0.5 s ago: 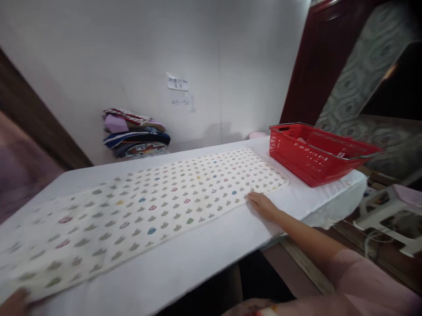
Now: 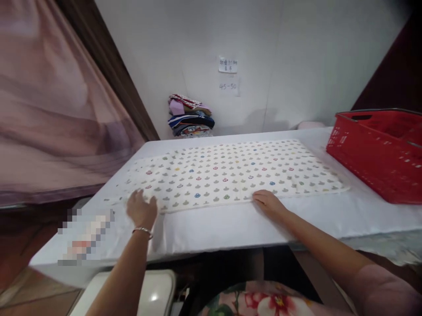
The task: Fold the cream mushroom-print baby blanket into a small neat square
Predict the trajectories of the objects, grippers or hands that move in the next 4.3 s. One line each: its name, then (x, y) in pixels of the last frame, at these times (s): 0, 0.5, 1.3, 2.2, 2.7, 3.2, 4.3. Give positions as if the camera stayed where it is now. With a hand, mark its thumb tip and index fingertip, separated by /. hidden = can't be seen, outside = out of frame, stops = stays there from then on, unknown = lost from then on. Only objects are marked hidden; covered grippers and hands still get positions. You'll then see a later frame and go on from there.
cream mushroom-print baby blanket: (228, 174) (232, 173) (222, 175) (242, 173) (241, 174) (250, 172) (273, 165)
left hand: (153, 195)/(144, 190) (198, 210)/(200, 206) (253, 200)/(255, 201) (221, 202)/(222, 203) unknown
right hand: (256, 199)/(250, 200) (254, 198)/(249, 199) (284, 194)/(281, 196) (279, 199)/(273, 199) (260, 202)/(256, 200) (265, 200)/(259, 200) (311, 178)/(309, 174)

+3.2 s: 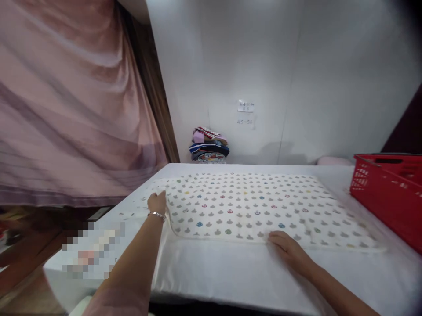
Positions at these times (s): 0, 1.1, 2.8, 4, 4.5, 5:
cream mushroom-print baby blanket: (257, 206) (284, 202) (288, 201) (290, 203) (284, 201) (276, 212)
left hand: (165, 191)/(165, 196) (303, 242)/(309, 231) (295, 238)/(304, 238) (250, 232)/(250, 219) (221, 207)/(219, 198) (232, 221)/(232, 212)
right hand: (273, 243)/(266, 242) (332, 226)/(329, 220) (373, 227)/(375, 226) (374, 227)/(378, 226) (356, 241)/(359, 230) (337, 274)/(353, 266)

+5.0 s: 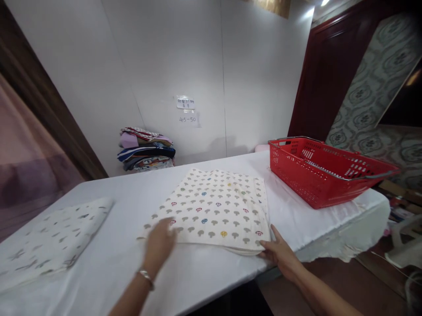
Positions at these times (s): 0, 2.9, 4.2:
left hand: (175, 233)/(175, 223) (256, 242)/(256, 244) (241, 241)/(243, 245)
right hand: (261, 239)/(272, 226) (251, 172)/(252, 169) (263, 180)/(261, 179)

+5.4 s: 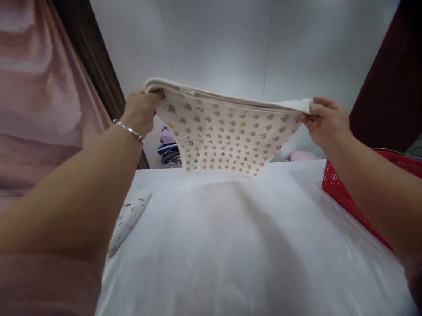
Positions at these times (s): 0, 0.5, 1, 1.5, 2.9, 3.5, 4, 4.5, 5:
cream mushroom-print baby blanket: (223, 133) (225, 208) (225, 218) (224, 222) (226, 220) (223, 216) stops
left hand: (163, 90)/(162, 93) (172, 243)/(174, 240) (160, 271)/(171, 259) (202, 284)/(207, 276) (217, 275)/(222, 269) (205, 265)/(207, 262) (181, 220)/(175, 221) (180, 211)/(175, 213) (180, 228)/(170, 224)
right hand: (309, 110)/(316, 101) (290, 248)/(289, 242) (295, 264)/(291, 257) (271, 276)/(262, 268) (264, 275)/(258, 275) (285, 234)/(287, 238) (272, 214)/(276, 218) (270, 206)/(273, 209) (278, 223)/(282, 218)

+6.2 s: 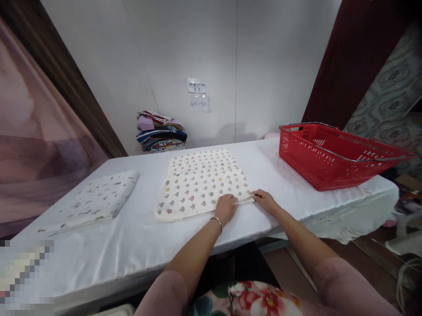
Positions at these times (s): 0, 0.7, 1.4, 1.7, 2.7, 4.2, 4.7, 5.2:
left hand: (237, 206)/(239, 202) (245, 199)/(249, 199) (250, 200)/(251, 199) (250, 199)/(251, 199) (234, 200)/(236, 199) (227, 204)/(231, 205) (232, 203)/(235, 202) (235, 201)/(235, 205)
right hand: (254, 196)/(250, 195) (255, 197)/(252, 197) (255, 196)/(251, 194) (254, 197)/(251, 197) (255, 196)/(251, 197) (251, 200)/(254, 201) (256, 198)/(257, 196) (248, 202)/(246, 204)

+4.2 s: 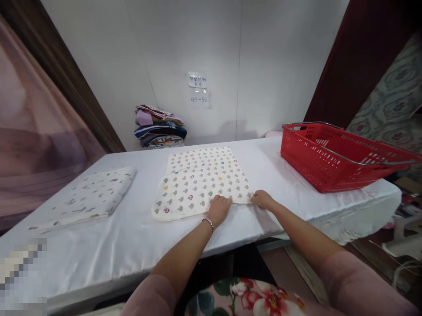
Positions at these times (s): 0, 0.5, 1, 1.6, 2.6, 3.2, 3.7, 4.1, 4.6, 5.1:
left hand: (227, 204)/(230, 205) (232, 203)/(235, 202) (235, 202)/(234, 205) (232, 203)/(233, 204) (233, 205)/(231, 208) (233, 205)/(234, 205) (220, 211)/(224, 209) (189, 216)/(192, 214) (187, 211)/(190, 207) (191, 212)/(197, 209)
right hand: (252, 200)/(254, 201) (257, 198)/(258, 196) (248, 202)/(246, 204) stops

